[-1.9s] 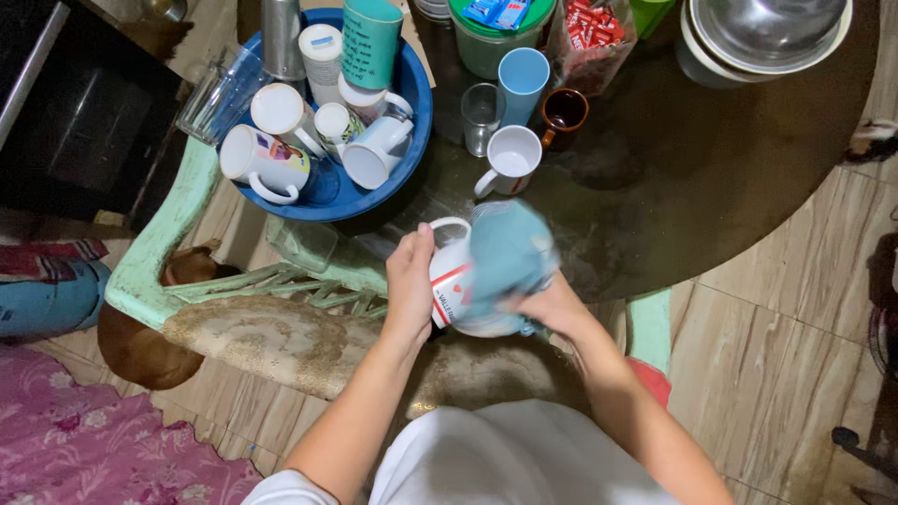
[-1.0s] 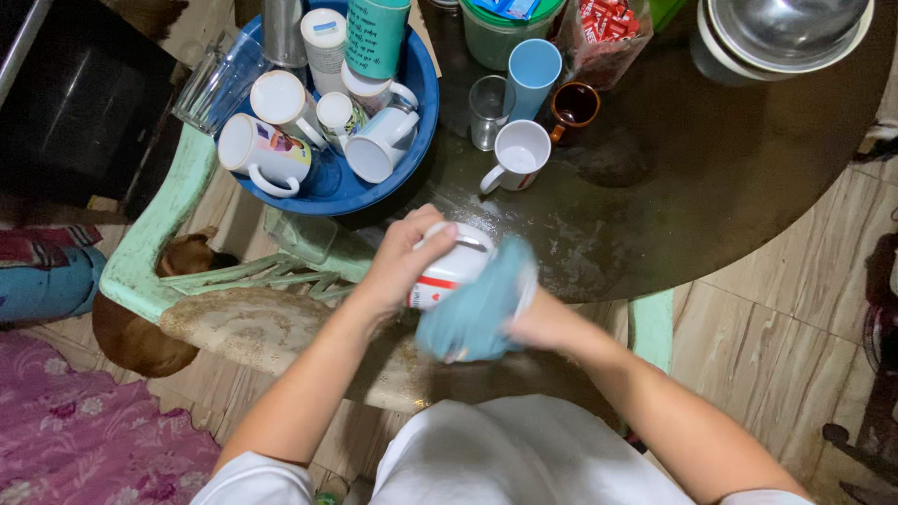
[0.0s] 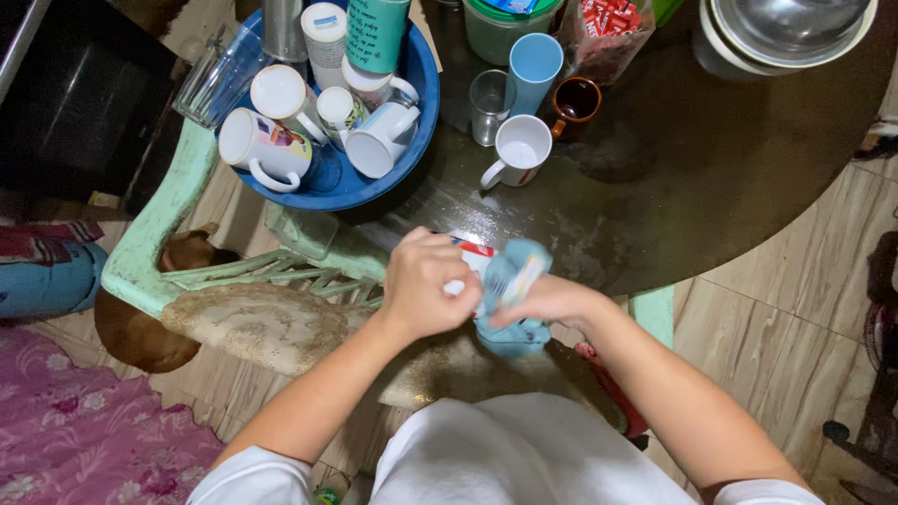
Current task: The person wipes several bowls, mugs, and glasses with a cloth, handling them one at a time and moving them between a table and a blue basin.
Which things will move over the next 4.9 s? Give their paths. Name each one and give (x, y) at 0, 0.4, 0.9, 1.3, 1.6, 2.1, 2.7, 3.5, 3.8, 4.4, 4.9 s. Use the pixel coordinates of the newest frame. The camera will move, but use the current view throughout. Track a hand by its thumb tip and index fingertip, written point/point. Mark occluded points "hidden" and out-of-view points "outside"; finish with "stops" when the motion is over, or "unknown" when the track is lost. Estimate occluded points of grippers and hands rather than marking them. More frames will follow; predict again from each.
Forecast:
teal patterned cloth: (514, 292) (607, 216) (548, 265) (567, 238) (577, 243) (587, 275) (636, 271) (632, 287) (633, 284) (598, 286) (532, 282)
white mug with red heart print: (471, 264) (436, 215) (504, 236) (502, 216) (513, 229) (569, 213) (623, 152) (606, 137) (609, 137) (624, 131) (624, 131)
left hand: (470, 272)/(461, 284) (372, 187)/(377, 226) (429, 213)/(433, 261) (441, 225)/(453, 258) (466, 237)/(471, 257) (520, 228)/(541, 249) (594, 182)/(581, 182) (588, 169)/(579, 176) (594, 169)/(581, 173) (520, 184)/(515, 170) (428, 121)/(414, 115)
right hand: (500, 322)/(493, 290) (577, 257)/(562, 234) (538, 233)/(507, 233) (527, 268)/(525, 239) (539, 266)/(546, 244) (582, 262)/(557, 257) (639, 260)/(607, 259) (640, 286)/(612, 284) (641, 282)/(614, 279) (599, 279)/(570, 281) (536, 281)/(514, 280)

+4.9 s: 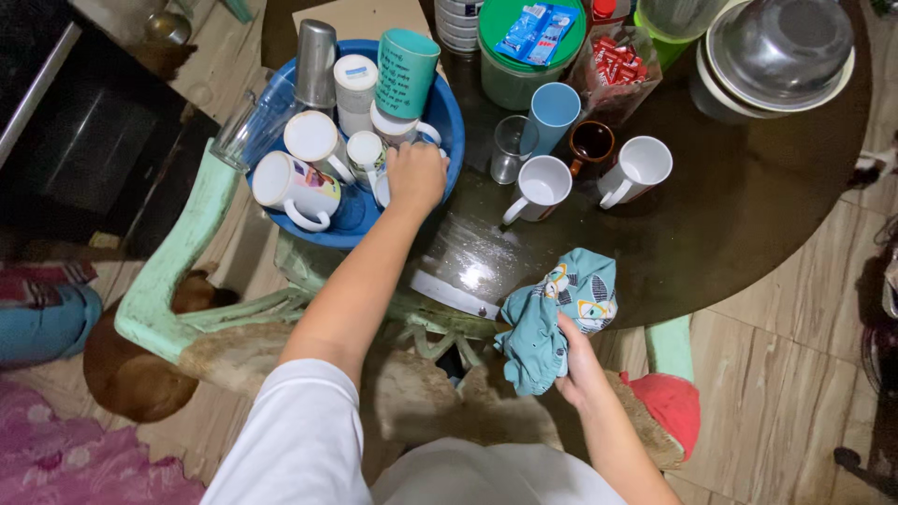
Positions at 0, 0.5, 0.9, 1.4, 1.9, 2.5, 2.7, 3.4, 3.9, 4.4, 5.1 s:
teal patterned cloth: (553, 316) (555, 320) (571, 300) (550, 253) (640, 290) (626, 292) (649, 266) (656, 300) (608, 275) (619, 301) (615, 306)
teal mug with text and photo: (406, 73) (412, 60) (412, 60) (490, 269) (589, 303) (581, 332) (609, 331) (608, 308) (647, 360) (611, 360) (561, 257)
left hand: (447, 161)/(434, 156) (439, 83)/(385, 33) (435, 80)/(393, 52) (493, 258)/(495, 242) (565, 286)/(543, 254) (547, 290)/(569, 271) (561, 290)/(567, 271) (554, 275)/(552, 271) (574, 303)/(572, 330) (570, 303)/(557, 329) (482, 273)/(505, 306)
right hand: (557, 314)/(535, 314) (555, 319)/(539, 313) (558, 301)/(558, 289) (532, 259)/(536, 234) (616, 293)/(602, 280) (637, 297)/(635, 278) (623, 276)/(612, 274) (643, 320)/(598, 295) (617, 291)/(586, 299) (607, 345)/(594, 301) (612, 312)/(617, 294)

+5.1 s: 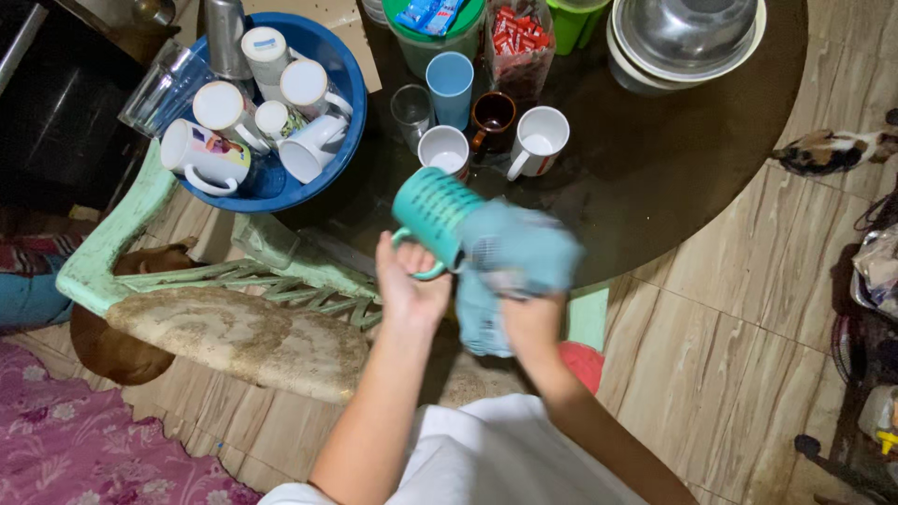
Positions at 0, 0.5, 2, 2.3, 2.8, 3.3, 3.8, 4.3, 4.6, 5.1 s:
teal patterned cloth: (511, 267) (500, 317) (521, 209) (505, 198) (540, 269) (544, 260) (595, 220) (498, 279) (555, 231) (473, 267)
teal mug with text and photo: (438, 213) (461, 233) (511, 330) (514, 307) (471, 285) (500, 325) (467, 295) (432, 302) (428, 262) (426, 227)
left hand: (383, 234)/(399, 265) (391, 235)/(401, 282) (537, 298)/(503, 257) (522, 285)/(494, 264) (501, 295)/(478, 232) (513, 280)/(527, 255) (462, 262)/(448, 235) (433, 254)/(423, 273) (358, 230)/(379, 248) (390, 247)/(404, 279)
right hand: (506, 272)/(515, 255) (489, 261)/(475, 259) (566, 198)/(521, 192) (523, 246)/(513, 229) (571, 259)/(556, 257) (575, 235)/(537, 227) (633, 207)/(580, 193) (489, 296)/(494, 252) (553, 224)/(543, 212) (472, 297)/(476, 246)

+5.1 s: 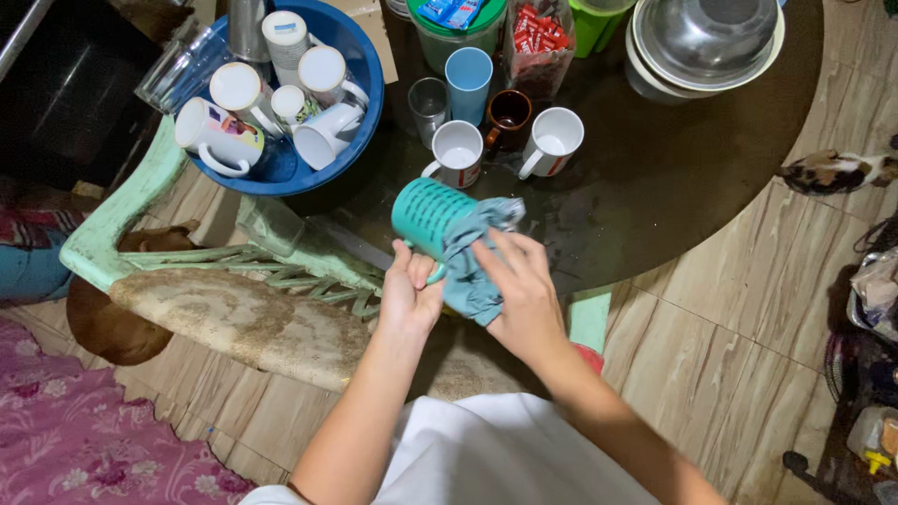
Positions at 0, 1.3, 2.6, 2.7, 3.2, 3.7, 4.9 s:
teal patterned cloth: (477, 261) (583, 291) (519, 268) (498, 270) (466, 288) (459, 285) (437, 288)
teal mug with text and photo: (431, 219) (496, 193) (498, 155) stops
white mug with pale blue silhouette print: (326, 136) (326, 136) (326, 136) (335, 122) (332, 142) (309, 136) (425, 237)
left hand: (392, 238)/(405, 270) (478, 226)/(477, 222) (355, 144)/(347, 152) (345, 136)/(329, 130) (370, 107)/(364, 109) (322, 80)/(309, 75) (428, 174)/(422, 192)
right hand: (474, 290)/(482, 240) (621, 275)/(586, 262) (548, 256)/(525, 253) (522, 259)/(502, 257) (488, 281)/(473, 276) (482, 280)/(464, 277) (438, 298)/(436, 265)

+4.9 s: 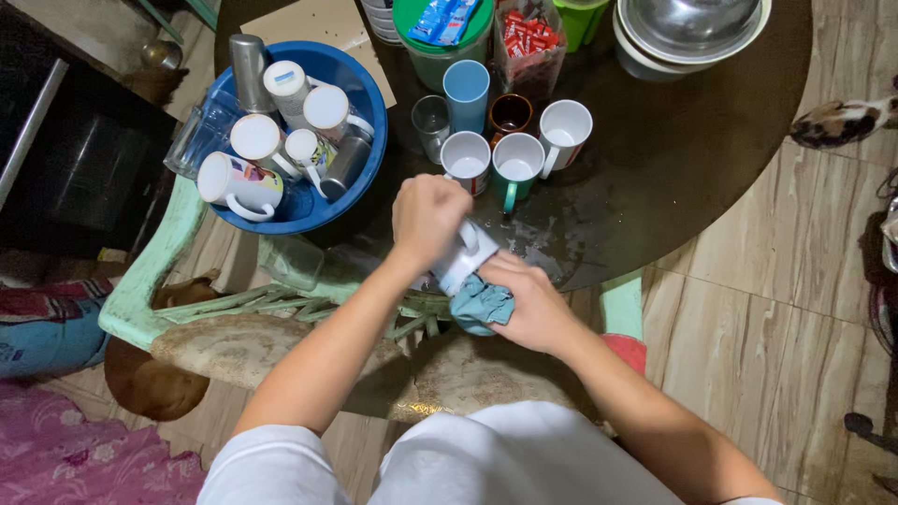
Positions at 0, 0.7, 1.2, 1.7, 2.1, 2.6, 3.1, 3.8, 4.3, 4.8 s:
teal patterned cloth: (481, 304) (487, 312) (510, 305) (503, 251) (491, 250) (472, 237) (500, 258) (462, 216) (465, 271) (467, 220)
white mug with pale blue silhouette print: (464, 257) (483, 266) (480, 262) (459, 266) (471, 296) (468, 295) (454, 264) (431, 228) (436, 242) (430, 228)
left hand: (458, 195)/(453, 213) (490, 197)/(479, 219) (469, 214)/(466, 230) (452, 228)/(436, 248) (464, 265)/(444, 284) (460, 238)/(444, 261) (404, 208)/(405, 237) (406, 216)/(423, 249) (403, 227)/(417, 254) (410, 216)/(424, 252)
right hand: (483, 315)/(476, 282) (501, 301)/(493, 263) (521, 317)/(491, 295) (506, 283)/(500, 243) (509, 274)/(472, 239) (508, 270)/(452, 237) (515, 282)/(474, 236) (487, 273)/(447, 218) (488, 289)/(438, 292) (494, 268)/(446, 221)

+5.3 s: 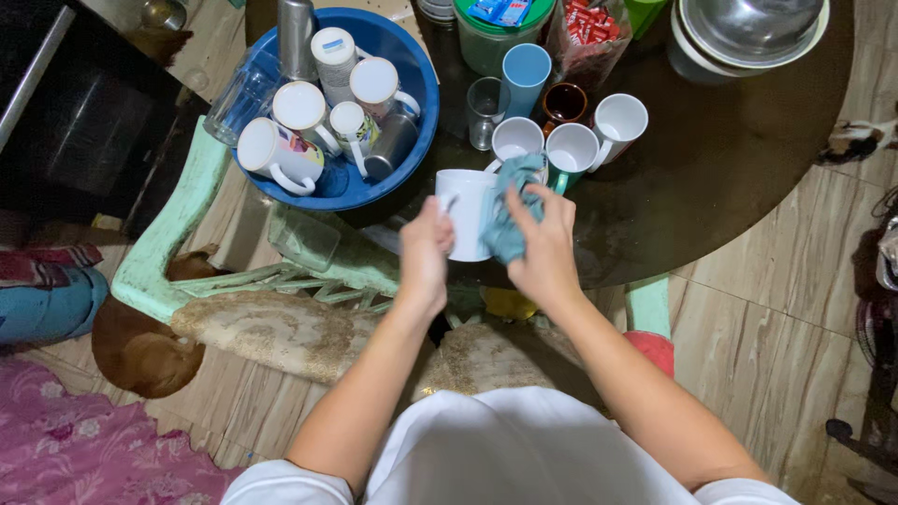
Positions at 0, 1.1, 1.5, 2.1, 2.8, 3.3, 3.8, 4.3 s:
teal patterned cloth: (512, 205) (462, 231) (477, 245) (532, 213) (521, 262) (609, 300) (604, 298) (576, 293)
white mug with pale blue silhouette print: (466, 215) (430, 188) (421, 195) (476, 229) (468, 223) (512, 212) (529, 203) (530, 206)
left hand: (429, 199)/(443, 229) (394, 209)/(400, 222) (380, 210)/(387, 235) (427, 217)/(435, 247) (452, 220)/(455, 242) (505, 234)/(503, 250) (523, 227)/(518, 241) (521, 233)/(512, 241)
right hand: (522, 253)/(510, 194) (460, 270)/(458, 230) (497, 282)/(459, 241) (521, 215)/(517, 191) (523, 267)/(527, 231) (615, 302)/(614, 285) (612, 302)/(612, 283) (584, 301)/(584, 280)

